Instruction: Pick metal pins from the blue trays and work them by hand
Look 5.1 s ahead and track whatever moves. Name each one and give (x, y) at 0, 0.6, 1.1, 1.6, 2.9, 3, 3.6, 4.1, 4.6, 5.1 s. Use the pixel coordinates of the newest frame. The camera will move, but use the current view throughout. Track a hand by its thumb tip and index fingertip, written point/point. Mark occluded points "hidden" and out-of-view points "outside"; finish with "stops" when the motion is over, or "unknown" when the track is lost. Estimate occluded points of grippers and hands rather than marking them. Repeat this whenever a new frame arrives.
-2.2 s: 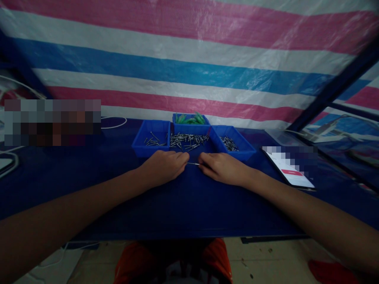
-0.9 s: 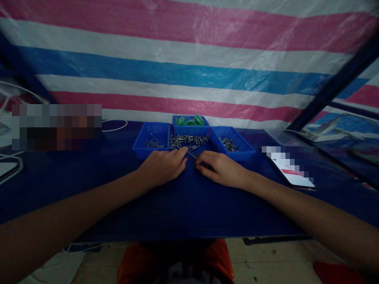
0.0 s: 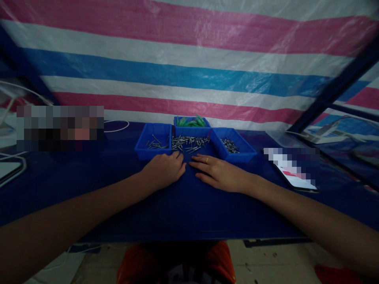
left hand: (185, 164)/(181, 158) (185, 164)/(184, 154) (186, 166)/(187, 156) (186, 165)/(183, 165) (188, 163)/(185, 166) (188, 163)/(184, 165) (193, 162)/(192, 162) (194, 166)/(195, 165) (190, 165)/(191, 164) (189, 165)/(189, 165)
right hand: (197, 175)/(187, 163) (197, 176)/(188, 164) (197, 176)/(188, 164) (197, 176)/(188, 164) (197, 163)/(198, 166) (197, 164)/(197, 168) (196, 167)/(197, 169) (193, 168)/(197, 170) (194, 167)/(197, 170) (198, 164)/(197, 168)

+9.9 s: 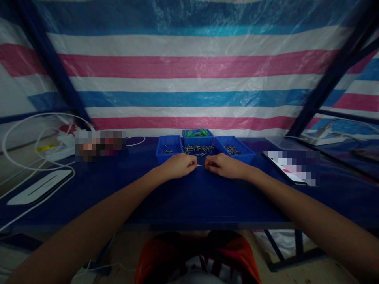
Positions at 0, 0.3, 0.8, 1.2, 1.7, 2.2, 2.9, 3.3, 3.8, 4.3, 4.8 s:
right hand: (209, 168)/(207, 170) (208, 170)/(206, 171) (207, 170)/(207, 170) (207, 164)/(207, 166) (208, 162)/(206, 165) (209, 169)/(207, 170) (213, 155)/(210, 156) (233, 139)/(232, 142) (203, 164)/(196, 159) (206, 165)/(201, 166) (205, 168)/(199, 171)

